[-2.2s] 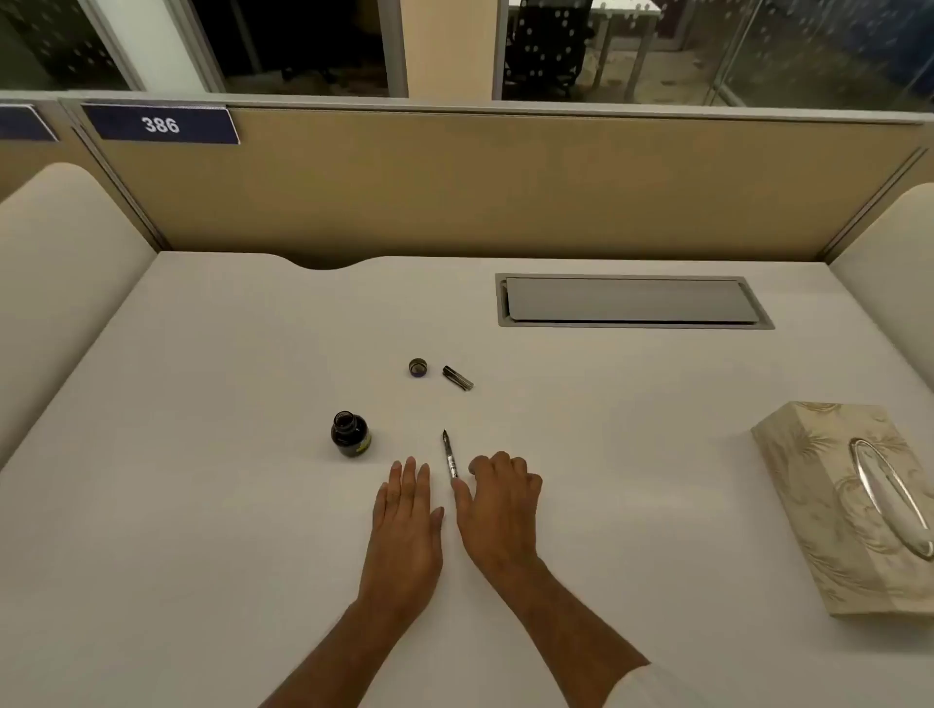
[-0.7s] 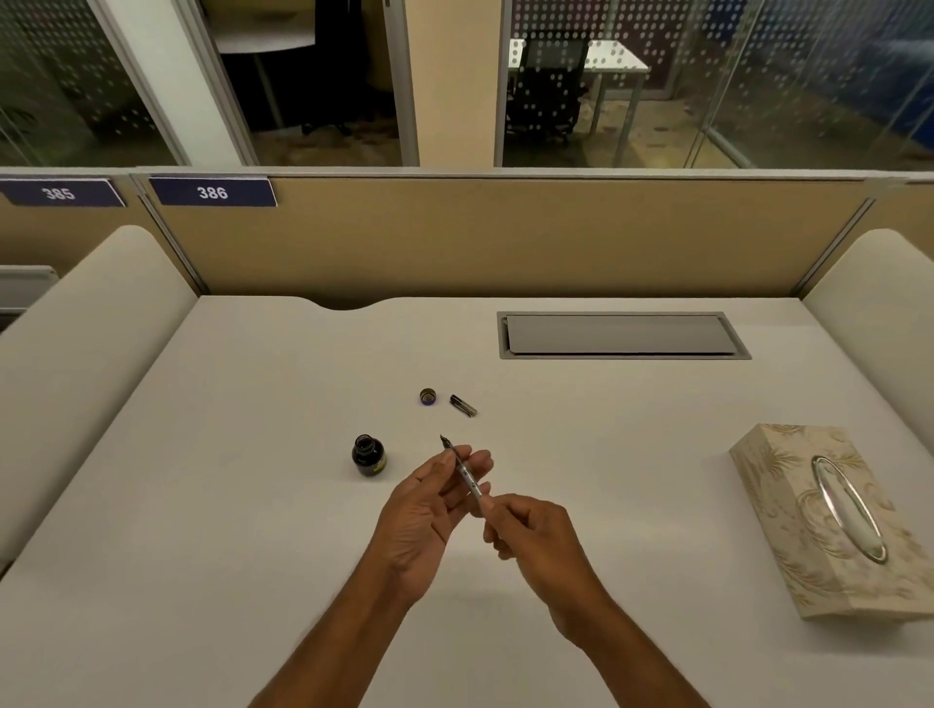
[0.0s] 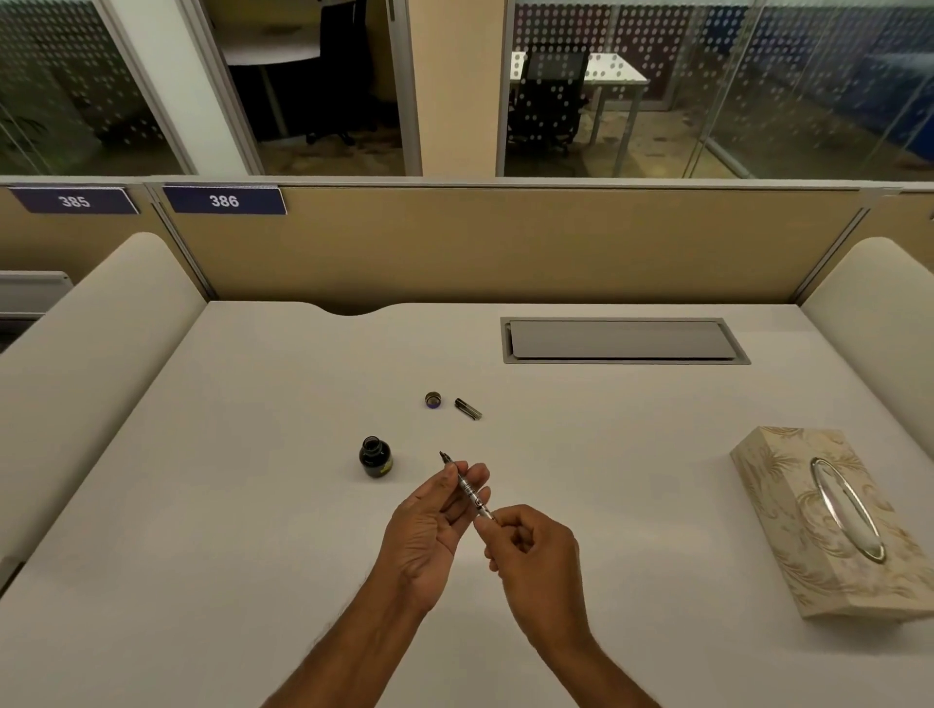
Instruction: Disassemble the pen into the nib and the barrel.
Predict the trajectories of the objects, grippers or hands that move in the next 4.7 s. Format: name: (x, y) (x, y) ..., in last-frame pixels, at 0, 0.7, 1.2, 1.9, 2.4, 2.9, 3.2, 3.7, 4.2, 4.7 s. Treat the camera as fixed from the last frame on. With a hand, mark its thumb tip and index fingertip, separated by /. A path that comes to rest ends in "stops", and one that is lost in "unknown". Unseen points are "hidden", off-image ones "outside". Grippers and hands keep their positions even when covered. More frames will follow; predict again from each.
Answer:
pen nib section with red-tipped converter: (460, 476) (459, 475) (467, 476) (474, 479) (482, 486) (510, 491) (504, 491) (480, 477) (475, 495) (467, 506)
silver pen barrel: (486, 514) (492, 520) (502, 524) (509, 529) (520, 537) (555, 544) (548, 545) (550, 521) (551, 522) (533, 516)
left hand: (455, 471)/(470, 467) (453, 468)/(469, 464) (459, 470)/(475, 466) (467, 473)/(484, 467) (477, 480)/(493, 474) (505, 484)/(520, 477) (501, 484)/(516, 478) (465, 464)/(480, 457) (459, 482)/(472, 473) (449, 491)/(462, 483)
right hand: (481, 512)/(481, 531) (499, 500)/(489, 518) (501, 509)/(493, 524) (501, 523)/(495, 527) (510, 530)/(506, 534) (544, 533)/(536, 540) (542, 527)/(529, 539) (553, 534)/(557, 527) (550, 527)/(557, 533) (533, 521)/(538, 523)

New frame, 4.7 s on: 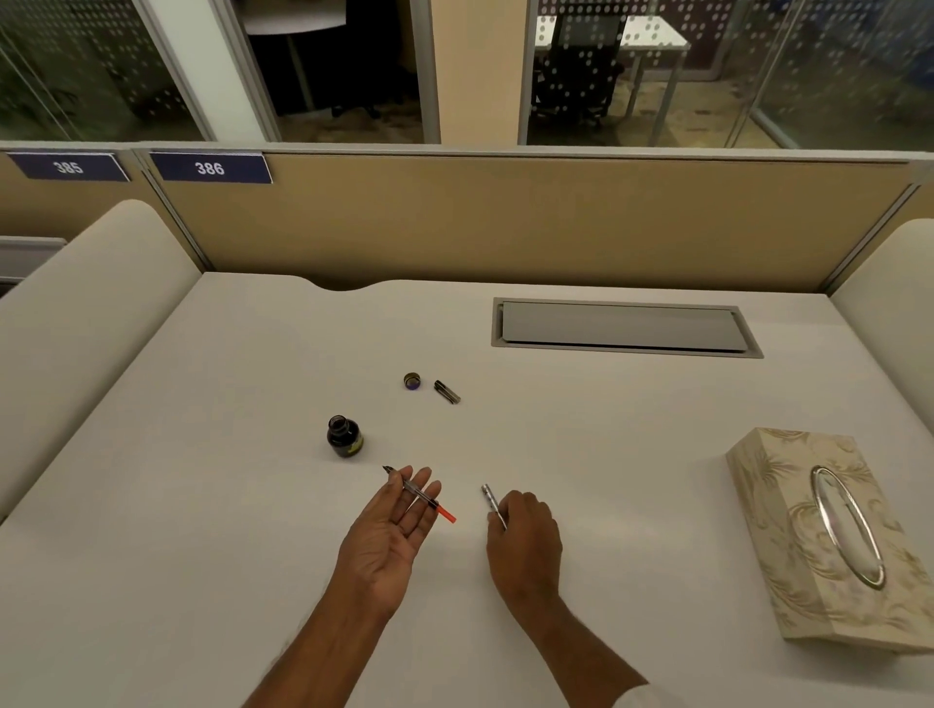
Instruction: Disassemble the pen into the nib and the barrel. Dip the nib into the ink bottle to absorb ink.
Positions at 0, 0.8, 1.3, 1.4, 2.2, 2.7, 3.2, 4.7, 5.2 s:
pen nib section with red-tipped converter: (420, 495) (415, 483) (385, 456) (381, 450) (353, 421) (352, 417) (339, 415) stops
left hand: (401, 478)/(416, 470) (398, 466)/(413, 462) (372, 444)/(386, 439) (368, 440)/(382, 435) (351, 422)/(369, 414) (350, 421)/(366, 412) (343, 418)/(354, 407) stops
right hand: (496, 514)/(501, 516) (489, 505)/(504, 494) (410, 471)/(409, 472) (405, 465)/(401, 466) (372, 428)/(363, 419) (365, 419)/(355, 409) (350, 410)/(342, 404) stops

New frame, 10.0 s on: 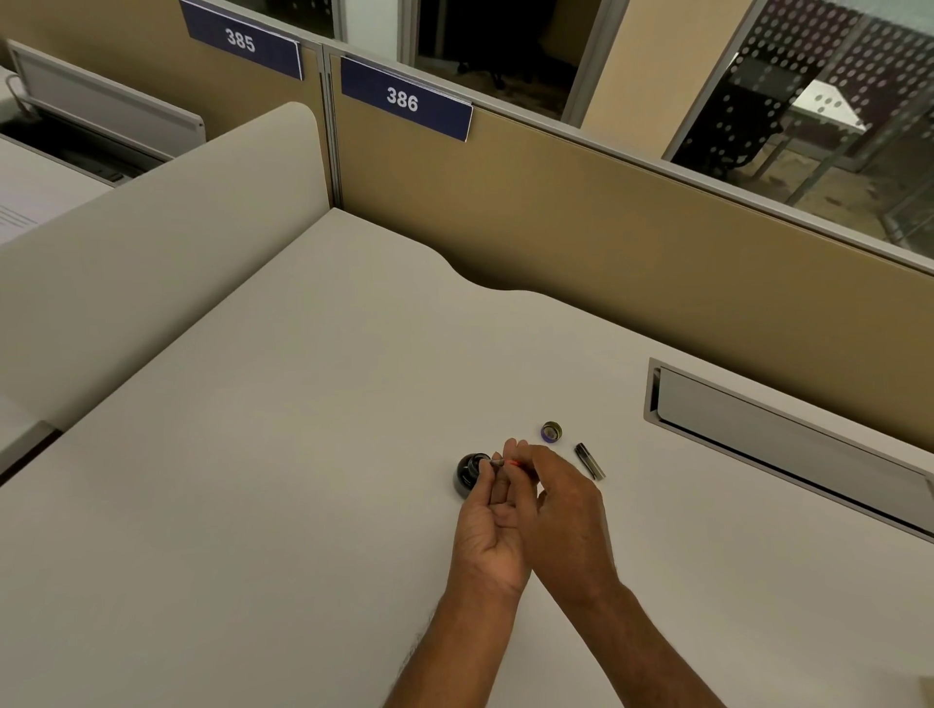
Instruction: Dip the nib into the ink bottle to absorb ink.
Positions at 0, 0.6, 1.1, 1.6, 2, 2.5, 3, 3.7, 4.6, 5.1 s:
pen nib section with red-tipped converter: (496, 464) (495, 465) (495, 465) (493, 464) (493, 463) (492, 463) (494, 464) (499, 465) (527, 493) (573, 539)
left hand: (497, 459)/(517, 448) (495, 462)/(515, 448) (498, 462)/(522, 447) (497, 457)/(521, 444) (498, 460)/(523, 447) (498, 461)/(522, 451) (498, 453)/(524, 446) (511, 460)/(537, 453) (527, 505)/(546, 507) (575, 542)/(594, 540)
right hand: (516, 469)/(510, 456) (514, 466)/(508, 463) (512, 460)/(507, 468) (510, 463)/(506, 469) (507, 463)/(502, 460) (510, 462)/(504, 462) (509, 459)/(506, 454) (514, 466)/(514, 461) (547, 528)/(546, 520) (585, 587)/(584, 574)

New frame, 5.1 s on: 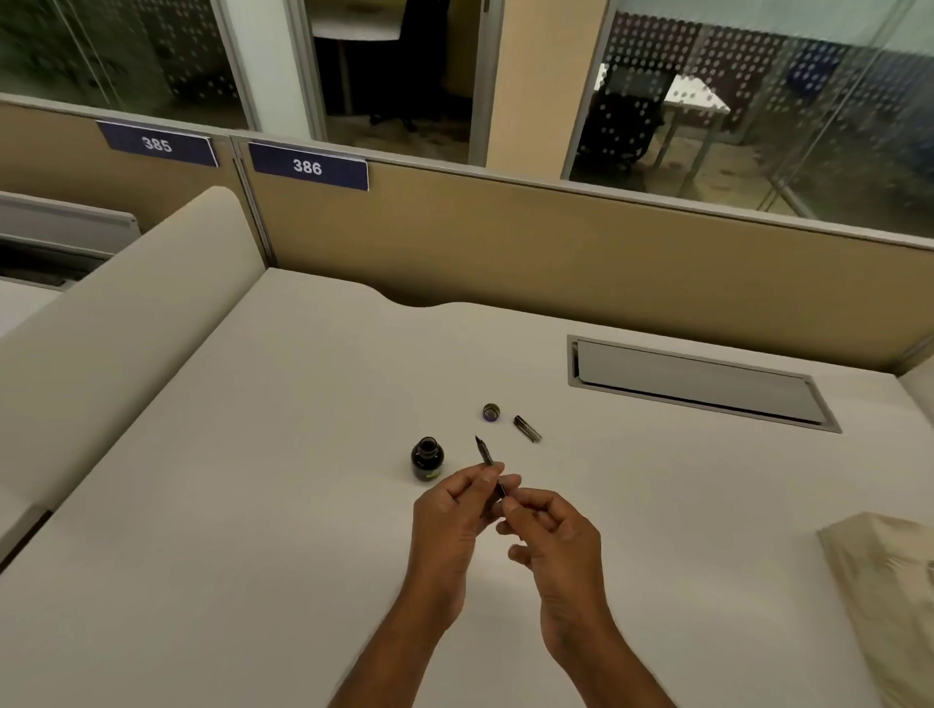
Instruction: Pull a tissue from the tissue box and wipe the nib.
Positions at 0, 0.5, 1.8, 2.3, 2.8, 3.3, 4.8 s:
pen nib section with red-tipped converter: (492, 470) (584, 529) (887, 655) outside outside outside outside
left hand: (493, 472)/(507, 467) (597, 543)/(603, 534) (887, 638)/(883, 634) outside outside outside outside
right hand: (508, 503)/(504, 493) (593, 576)/(594, 569) outside outside outside outside outside

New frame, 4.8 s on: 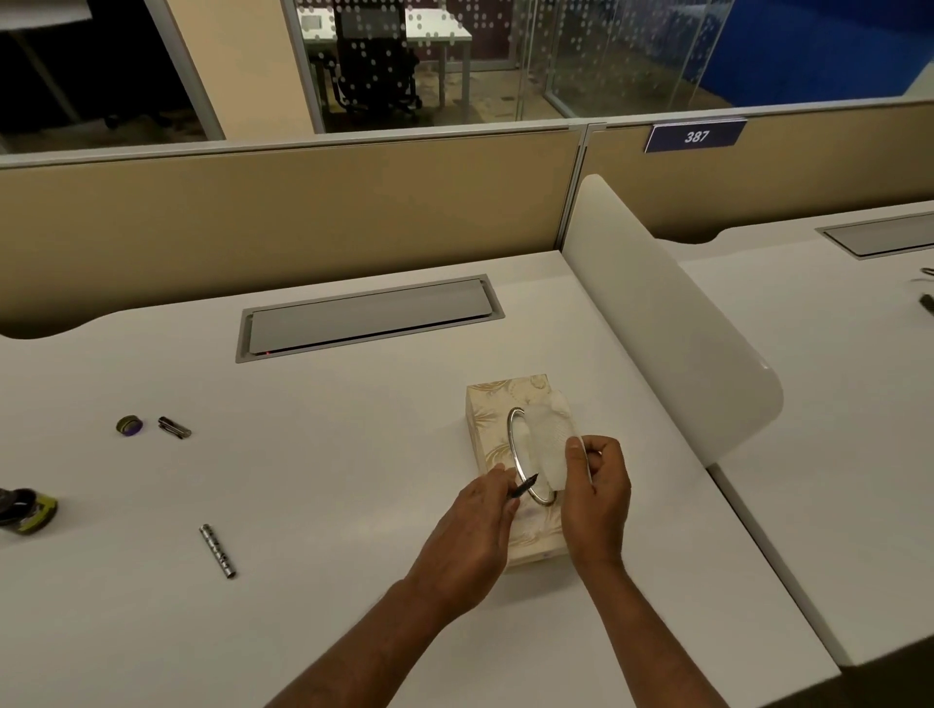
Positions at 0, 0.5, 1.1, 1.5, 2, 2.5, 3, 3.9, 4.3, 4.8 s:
pen nib section with red-tipped converter: (521, 489) (495, 460) (453, 546) (294, 642) outside outside outside outside outside outside
white tissue: (547, 442) (565, 441) (457, 455) (307, 507) (99, 557) (34, 561) outside (22, 678) (46, 676) outside
left hand: (516, 498)/(525, 483) (495, 471)/(507, 479) (445, 514)/(472, 514) (289, 593)/(339, 584) outside/(106, 695) outside outside outside outside outside
right hand: (576, 442)/(575, 448) (590, 444)/(586, 436) (489, 447)/(485, 451) (347, 494)/(337, 504) (138, 544)/(132, 542) (82, 561)/(73, 549) outside/(25, 585) (40, 686)/(32, 631) (70, 687)/(45, 636) outside/(11, 652)

